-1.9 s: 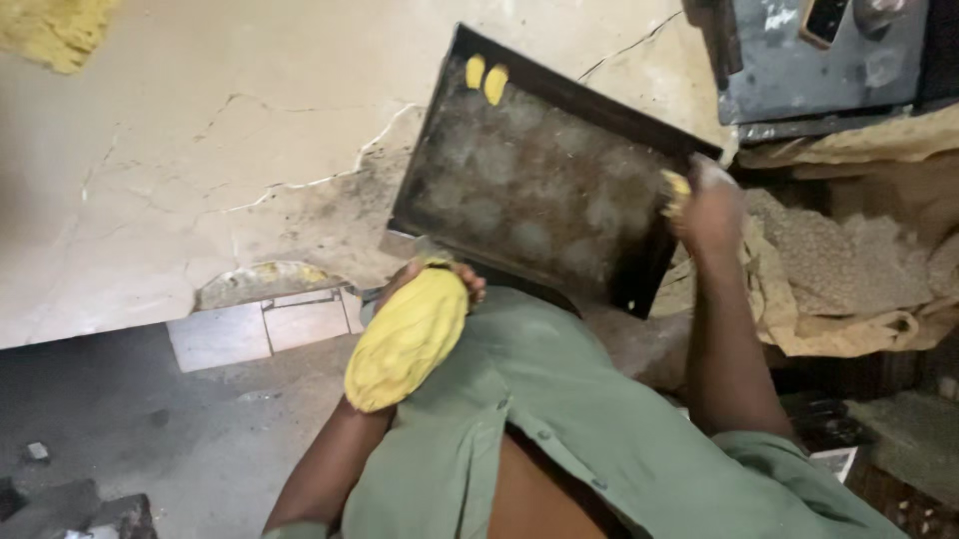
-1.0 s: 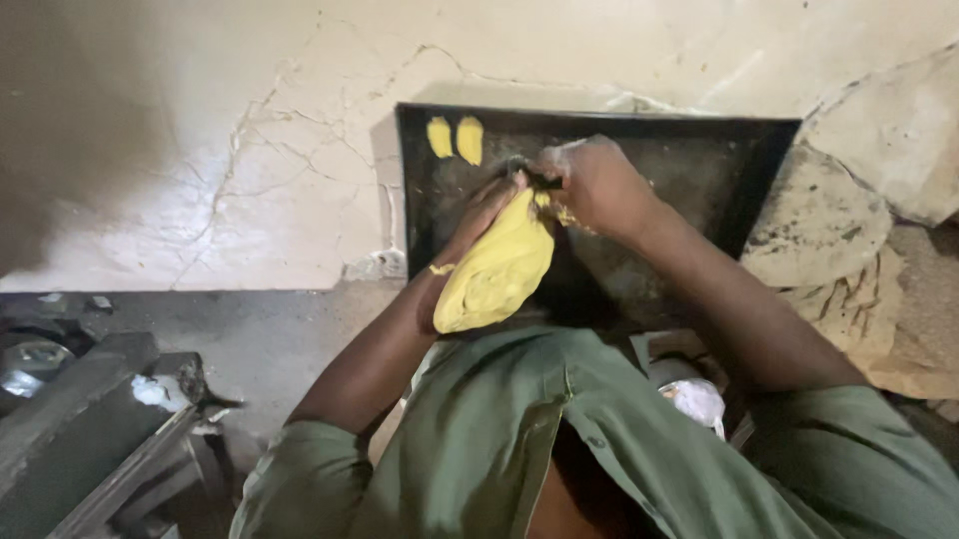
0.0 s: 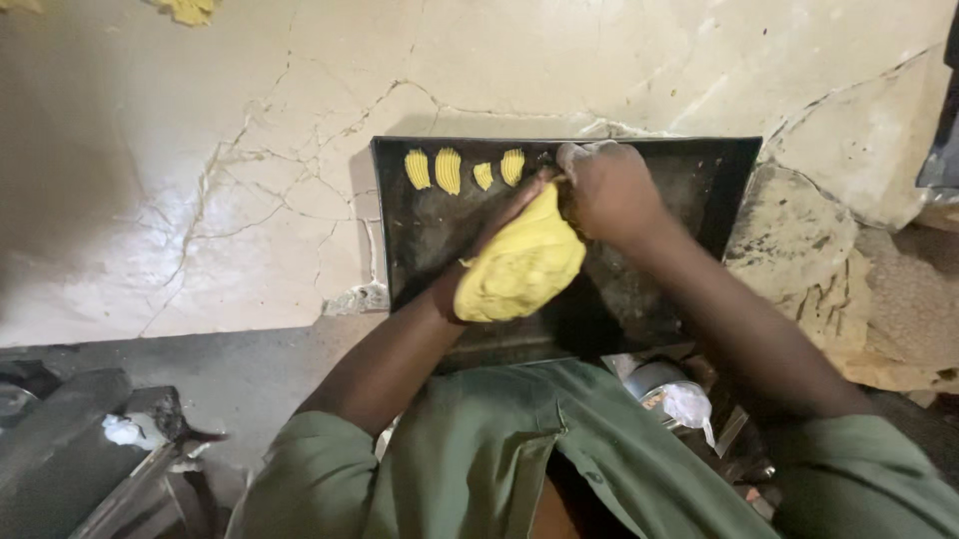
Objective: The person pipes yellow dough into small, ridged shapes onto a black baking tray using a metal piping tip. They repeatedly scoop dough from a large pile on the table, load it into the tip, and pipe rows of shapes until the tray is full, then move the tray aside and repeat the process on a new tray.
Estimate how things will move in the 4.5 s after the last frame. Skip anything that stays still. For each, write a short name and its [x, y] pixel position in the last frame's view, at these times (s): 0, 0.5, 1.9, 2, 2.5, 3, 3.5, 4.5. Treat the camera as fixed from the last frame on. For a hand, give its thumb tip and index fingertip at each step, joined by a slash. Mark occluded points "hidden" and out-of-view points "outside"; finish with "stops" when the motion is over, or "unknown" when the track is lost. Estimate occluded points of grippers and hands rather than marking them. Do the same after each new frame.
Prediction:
lump of yellow dough: [521, 262] [557, 270] [628, 262] [642, 241] [656, 254] [569, 332] [484, 324] [464, 303]
metal piping tip: [548, 169] [576, 175] [664, 182] [672, 160] hidden hidden hidden [451, 210]
left hand: [537, 175]/[559, 184] [574, 178]/[599, 187] [663, 182]/[688, 199] [672, 168]/[698, 186] [698, 160]/[727, 180] [571, 252]/[619, 269] [493, 238]/[535, 237] [446, 225]/[485, 214]
right hand: [570, 185]/[567, 170] [600, 168]/[601, 162] [691, 218]/[695, 219] [696, 188]/[706, 199] [722, 173]/[726, 179] [604, 200]/[594, 172] [516, 266]/[492, 224] [483, 211]/[476, 200]

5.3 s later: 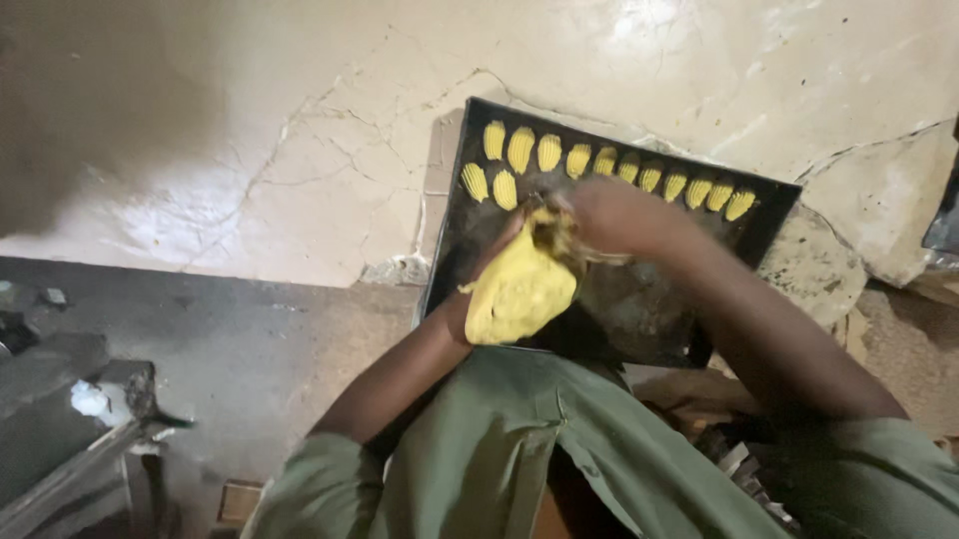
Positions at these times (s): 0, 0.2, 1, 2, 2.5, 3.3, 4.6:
lump of yellow dough: [520, 284] [535, 308] [572, 314] [616, 297] [644, 311] [658, 303] [705, 260]
metal piping tip: [535, 201] [535, 220] [580, 231] [639, 223] [659, 236] hidden [757, 112]
left hand: [532, 211]/[565, 213] [540, 227]/[569, 227] [589, 231]/[615, 237] [643, 223]/[667, 237] [666, 237]/[689, 248] [704, 223]/[727, 242] [735, 92]/[911, 163]
right hand: [557, 254]/[553, 221] [559, 224]/[558, 207] [605, 239]/[606, 223] [648, 249]/[649, 242] [676, 253]/[680, 245] [711, 249]/[717, 251] [806, 341]/[853, 239]

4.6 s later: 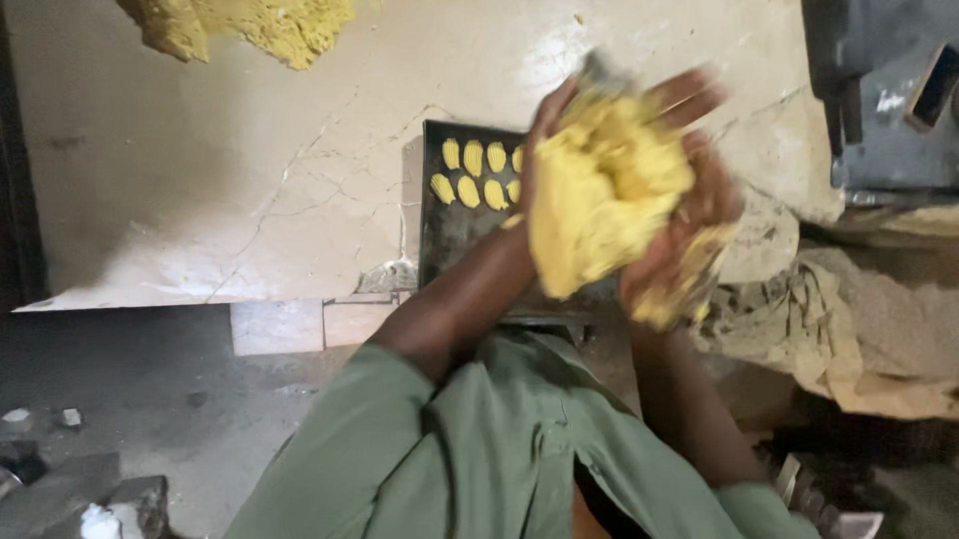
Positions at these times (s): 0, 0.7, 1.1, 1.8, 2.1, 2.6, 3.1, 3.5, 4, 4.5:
black baking tray: [547, 222] [547, 222] [539, 225] [504, 212] stops
lump of yellow dough: [607, 187] [558, 304] [598, 336] [470, 315] [459, 283] [489, 307] [515, 311] [527, 316] [548, 296] [577, 302]
metal piping tip: [596, 72] [587, 227] [626, 268] [452, 243] [455, 240] [459, 235] [498, 241] [515, 241] [544, 236] hidden
left hand: [580, 64]/[697, 78] [585, 233]/[601, 259] [635, 269]/[638, 273] [453, 242]/[477, 244] [434, 222]/[449, 215] [464, 240]/[486, 237] [496, 247]/[521, 247] [515, 242]/[536, 243] [550, 234]/[568, 232] [572, 236]/[590, 237]
right hand: [694, 225]/[707, 152] [651, 212]/[625, 194] [671, 202]/[674, 181] [509, 253]/[474, 233] [429, 221]/[431, 207] [462, 227]/[463, 213] [513, 243]/[509, 238] [539, 262]/[528, 246] [561, 252]/[558, 238] [587, 241]/[585, 234]

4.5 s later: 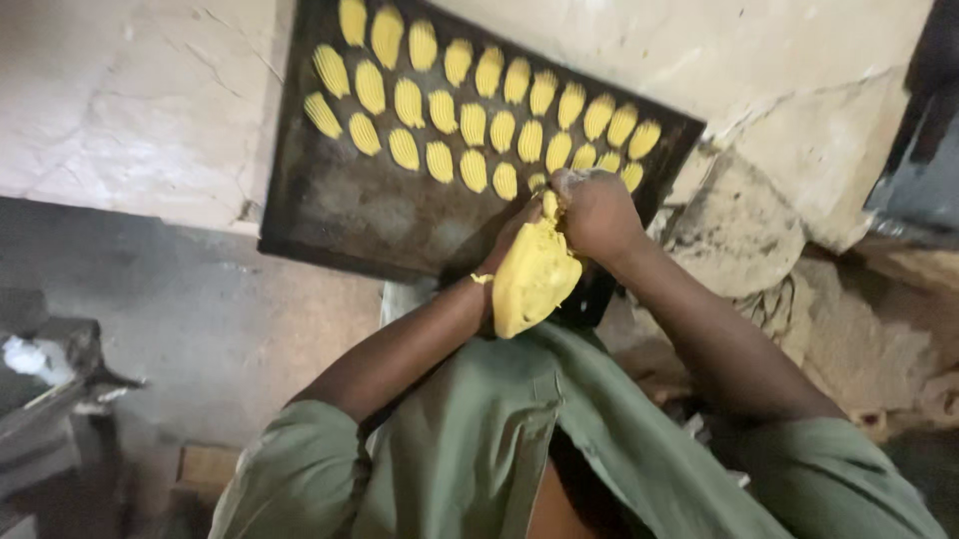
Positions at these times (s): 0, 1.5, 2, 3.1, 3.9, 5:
lump of yellow dough: [533, 273] [551, 294] [523, 286] [417, 257] [485, 277] [548, 289]
metal piping tip: hidden hidden hidden [393, 171] [455, 193] [536, 217]
left hand: [550, 191]/[572, 199] [582, 228]/[608, 240] [513, 199]/[557, 200] [388, 181]/[426, 176] [456, 202]/[490, 199] [535, 224]/[559, 219]
right hand: [566, 202]/[566, 193] [590, 261]/[598, 239] [564, 283]/[562, 213] [435, 192]/[414, 173] [491, 202]/[480, 186] [563, 232]/[554, 223]

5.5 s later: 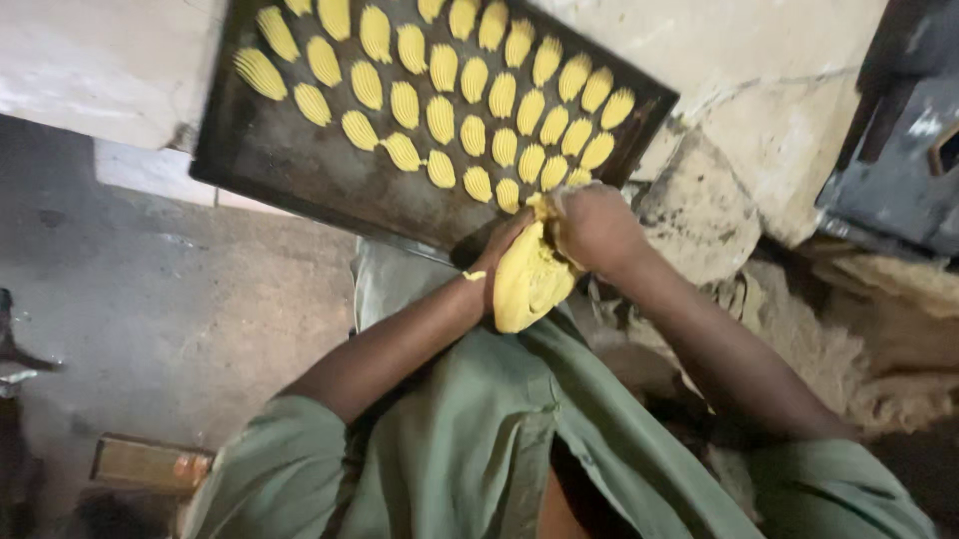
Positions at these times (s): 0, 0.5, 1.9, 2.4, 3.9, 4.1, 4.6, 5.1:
lump of yellow dough: [532, 275] [540, 297] [512, 228] [421, 221] [295, 190] [280, 160] [312, 187] [387, 218]
metal piping tip: [539, 202] [561, 223] [624, 19] [467, 133] [249, 90] [265, 99] [302, 119] [335, 137]
left hand: [535, 207]/[563, 215] [563, 215]/[588, 228] [560, 5]/[728, 64] [467, 164]/[499, 183] [251, 108]/[287, 96] [218, 58]/[262, 74] [263, 102]/[297, 89] [338, 129]/[372, 129]
right hand: [557, 232]/[555, 213] [578, 232]/[586, 229] [516, 293]/[626, 170] [539, 191]/[562, 142] [331, 91]/[316, 82] [263, 78]/[268, 62] [299, 96]/[288, 76] [342, 134]/[354, 115]

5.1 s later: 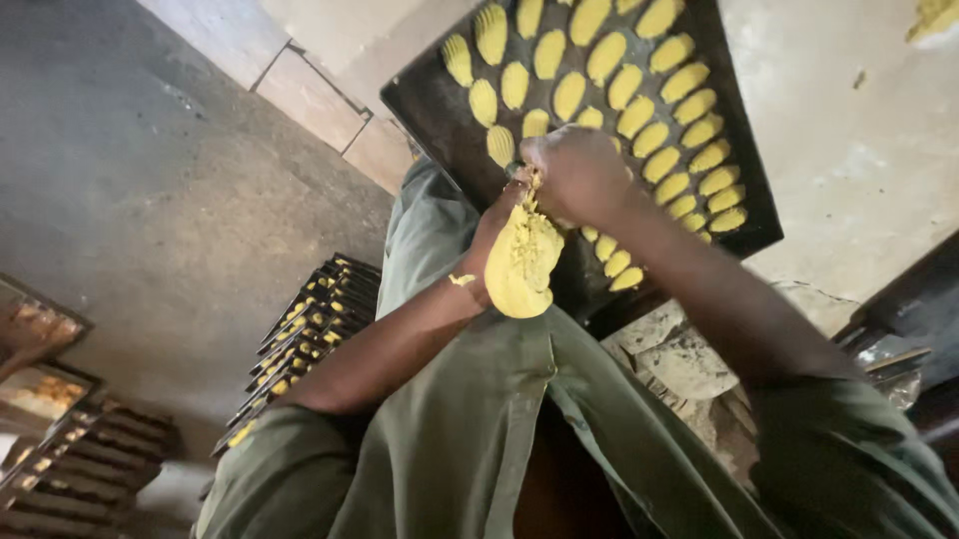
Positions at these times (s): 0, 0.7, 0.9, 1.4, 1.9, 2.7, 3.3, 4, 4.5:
lump of yellow dough: [523, 260] [555, 298] [556, 300] [564, 306] [579, 328] [585, 300] [506, 260] [496, 213] [530, 240]
metal piping tip: [517, 172] [555, 221] [562, 231] [571, 249] [591, 274] [616, 231] [557, 190] [478, 134] hidden
left hand: [525, 167]/[552, 184] [554, 223]/[575, 244] [559, 244]/[582, 246] [561, 254]/[583, 257] [590, 269]/[618, 289] [609, 243]/[629, 249] [521, 188]/[546, 182] [487, 145]/[526, 136] [502, 172]/[526, 170]
right hand: [528, 175]/[545, 165] [561, 217]/[574, 209] [582, 252]/[580, 240] [600, 276]/[589, 259] [616, 275]/[618, 268] [638, 348]/[676, 295] [553, 208]/[547, 153] [528, 150]/[515, 142] [516, 174]/[521, 161]

